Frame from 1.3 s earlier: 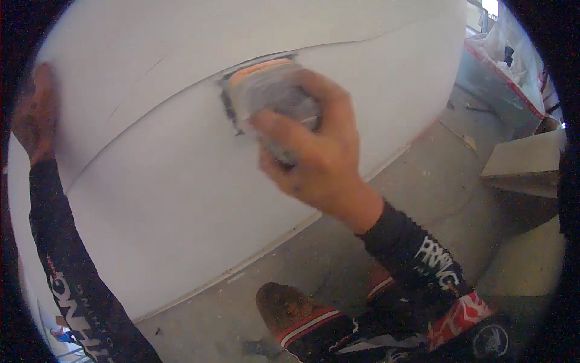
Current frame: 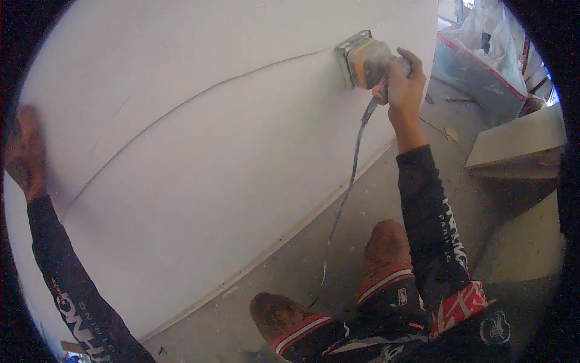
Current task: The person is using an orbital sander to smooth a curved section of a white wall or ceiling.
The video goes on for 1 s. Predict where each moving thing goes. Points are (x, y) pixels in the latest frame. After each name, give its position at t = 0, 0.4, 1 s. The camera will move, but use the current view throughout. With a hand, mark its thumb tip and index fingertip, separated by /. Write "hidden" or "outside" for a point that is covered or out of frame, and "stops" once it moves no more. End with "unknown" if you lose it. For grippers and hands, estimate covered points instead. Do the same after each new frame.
orange and gray corded orbital sander: (372, 65) (367, 69) (301, 99)
right hand: (387, 62)/(396, 50) (384, 64)/(395, 52) (315, 105)/(364, 73)

